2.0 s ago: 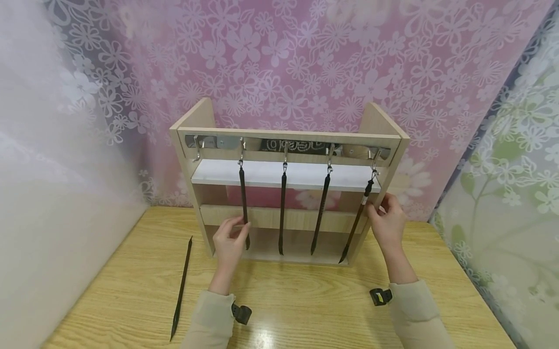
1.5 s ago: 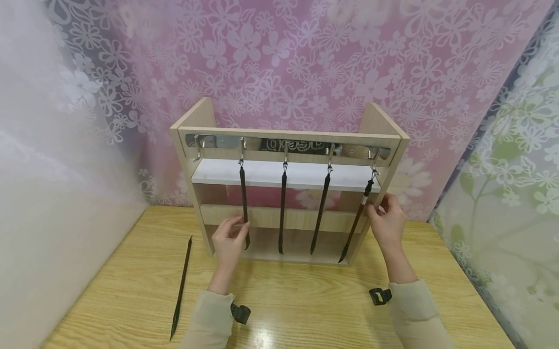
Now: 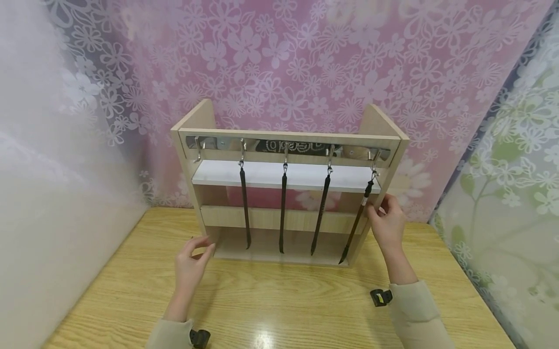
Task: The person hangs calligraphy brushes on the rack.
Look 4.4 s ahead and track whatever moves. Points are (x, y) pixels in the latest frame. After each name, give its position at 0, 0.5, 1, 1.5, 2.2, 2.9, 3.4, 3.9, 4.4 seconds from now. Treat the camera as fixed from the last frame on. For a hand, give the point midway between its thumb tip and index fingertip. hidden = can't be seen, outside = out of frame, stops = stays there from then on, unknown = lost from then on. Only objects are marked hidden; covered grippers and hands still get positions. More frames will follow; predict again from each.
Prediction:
left hand: (218, 242) (205, 252) (195, 258) (190, 264) (188, 270) (190, 277) stops

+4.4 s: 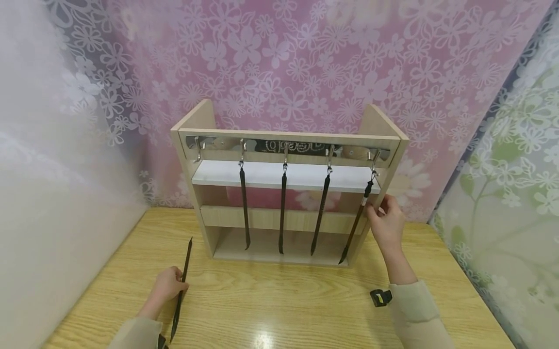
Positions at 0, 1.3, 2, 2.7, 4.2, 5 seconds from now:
dark wooden calligraphy brush: (182, 289) (180, 276) (177, 257) (184, 240) (202, 224) (199, 222)
left hand: (191, 281) (187, 271) (185, 255) (194, 243) (211, 229) (207, 227)

